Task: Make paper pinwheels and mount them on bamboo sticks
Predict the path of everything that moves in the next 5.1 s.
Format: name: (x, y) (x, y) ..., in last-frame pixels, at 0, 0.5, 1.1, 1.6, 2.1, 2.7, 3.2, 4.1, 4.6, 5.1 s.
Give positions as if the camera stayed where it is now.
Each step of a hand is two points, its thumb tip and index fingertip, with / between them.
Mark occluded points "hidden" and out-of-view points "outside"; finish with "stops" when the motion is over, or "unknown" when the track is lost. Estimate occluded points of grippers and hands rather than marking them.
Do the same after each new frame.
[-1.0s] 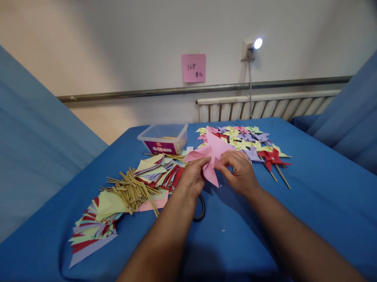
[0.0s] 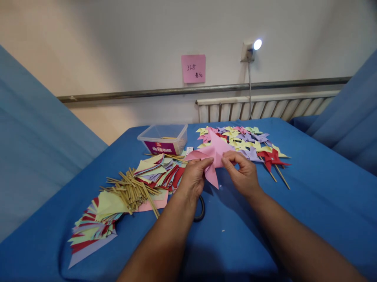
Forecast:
pink paper pinwheel: (213, 156) (214, 156) (215, 156) (215, 157) (214, 157) (219, 169) (221, 159) (219, 158) (201, 153) (208, 156)
left hand: (216, 160)/(213, 162) (217, 160)/(213, 163) (218, 161)/(213, 164) (218, 161)/(214, 165) (218, 162)/(212, 166) (220, 172)/(219, 168) (217, 161)/(214, 158) (220, 160)/(215, 163) (202, 153)/(201, 148) (210, 157)/(207, 158)
right hand: (225, 161)/(224, 165) (223, 161)/(225, 167) (223, 162)/(225, 167) (223, 162)/(223, 167) (221, 163)/(223, 166) (220, 167)/(220, 155) (224, 158)/(227, 153) (222, 158)/(225, 154) (218, 170)/(211, 160) (213, 170)/(215, 171)

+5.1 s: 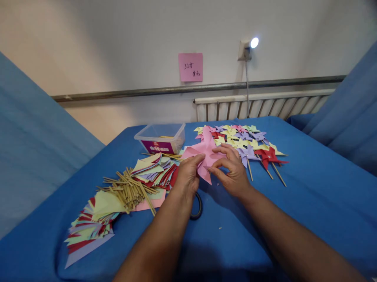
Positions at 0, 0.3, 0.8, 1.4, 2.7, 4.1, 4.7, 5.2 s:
pink paper pinwheel: (205, 154) (207, 154) (212, 154) (214, 155) (215, 155) (217, 160) (178, 143) (175, 143)
left hand: (207, 156)/(205, 157) (211, 157)/(206, 161) (216, 159)/(211, 162) (217, 159)/(211, 162) (217, 159)/(212, 163) (219, 165)/(214, 168) (179, 145)/(174, 147) (177, 144)/(171, 149)
right hand: (210, 169)/(212, 170) (215, 162)/(217, 165) (217, 160)/(219, 165) (217, 160)/(220, 165) (218, 159)/(221, 166) (217, 160)/(221, 158) (217, 160)/(217, 159) (195, 184)/(191, 182)

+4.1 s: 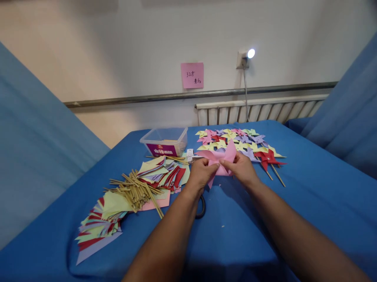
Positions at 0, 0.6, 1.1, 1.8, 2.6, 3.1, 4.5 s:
pink paper pinwheel: (219, 161) (182, 145) (180, 145) (183, 145) (185, 145) (185, 145) (188, 146)
left hand: (221, 165)/(216, 169) (184, 146)/(179, 149) (182, 146)/(176, 150) (184, 146)/(180, 148) (187, 147)/(183, 149) (187, 147)/(182, 150) (191, 147)/(185, 150)
right hand: (219, 160)/(223, 159) (219, 161)/(219, 160) (198, 184)/(194, 183) (196, 167)/(196, 168) (193, 166)/(193, 164) (197, 167)/(197, 170) (207, 189)/(204, 190)

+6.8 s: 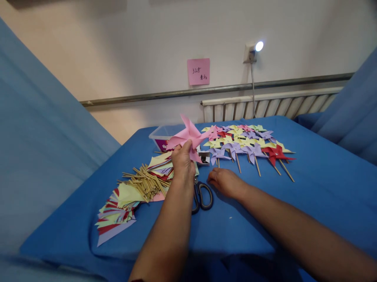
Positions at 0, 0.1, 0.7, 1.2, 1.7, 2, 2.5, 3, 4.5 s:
pink paper pinwheel: (190, 139) (189, 139) (191, 139) (207, 142) (210, 143) (205, 142) stops
left hand: (193, 140)/(188, 144) (192, 140)/(187, 144) (193, 140)/(188, 145) (207, 145)/(204, 150) (209, 146)/(206, 152) (206, 143)/(203, 148) stops

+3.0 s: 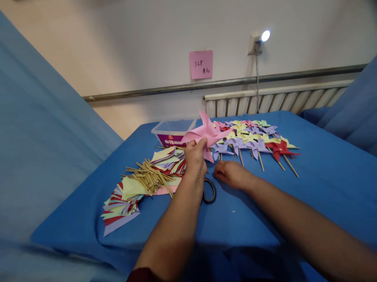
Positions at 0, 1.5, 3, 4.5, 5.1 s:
pink paper pinwheel: (207, 136) (207, 135) (207, 135) (225, 140) (224, 140)
left hand: (208, 137)/(204, 142) (209, 137)/(205, 142) (209, 137)/(205, 142) (227, 145)/(223, 150) (226, 144)/(221, 149)
right hand: (217, 175)/(215, 177) (219, 174)/(215, 178) (216, 176)/(214, 178) (231, 147)/(228, 147) (234, 145)/(230, 146)

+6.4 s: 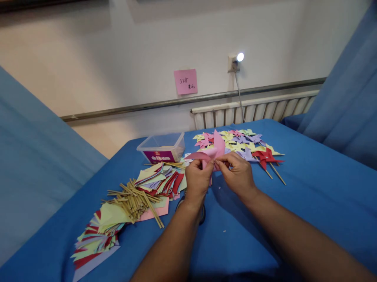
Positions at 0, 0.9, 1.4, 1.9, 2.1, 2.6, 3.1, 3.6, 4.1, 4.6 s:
right hand: (218, 161)/(217, 163) (215, 162)/(222, 145) (216, 163)/(217, 161) stops

